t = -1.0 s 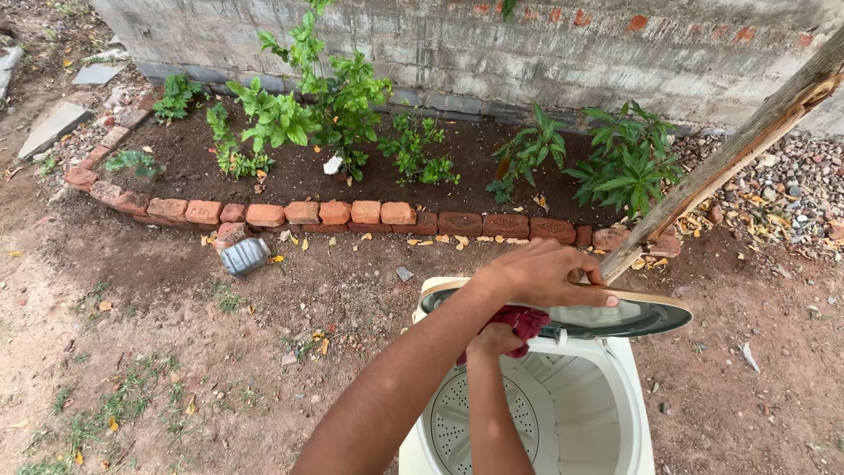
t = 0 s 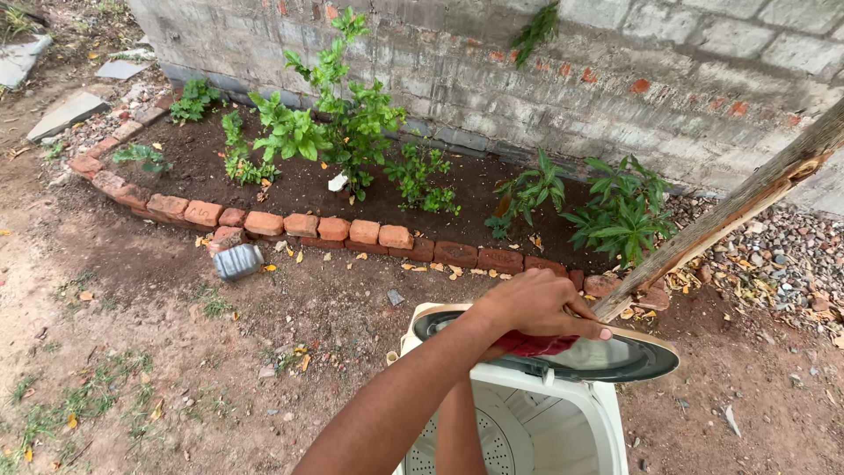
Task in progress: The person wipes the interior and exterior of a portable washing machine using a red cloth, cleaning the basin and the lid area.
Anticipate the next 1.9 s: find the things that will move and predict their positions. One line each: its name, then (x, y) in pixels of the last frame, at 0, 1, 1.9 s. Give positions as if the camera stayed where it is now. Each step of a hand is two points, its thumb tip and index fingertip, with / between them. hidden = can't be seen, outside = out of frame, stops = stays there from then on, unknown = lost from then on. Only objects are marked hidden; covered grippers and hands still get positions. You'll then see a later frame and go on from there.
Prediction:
red cloth: (533, 344) (498, 351) outside
round washing machine lid: (554, 348) (550, 346) (513, 434)
left hand: (603, 343)/(589, 324) (604, 348)/(589, 329) outside
right hand: (532, 312)/(533, 302) (522, 340)/(520, 330) outside

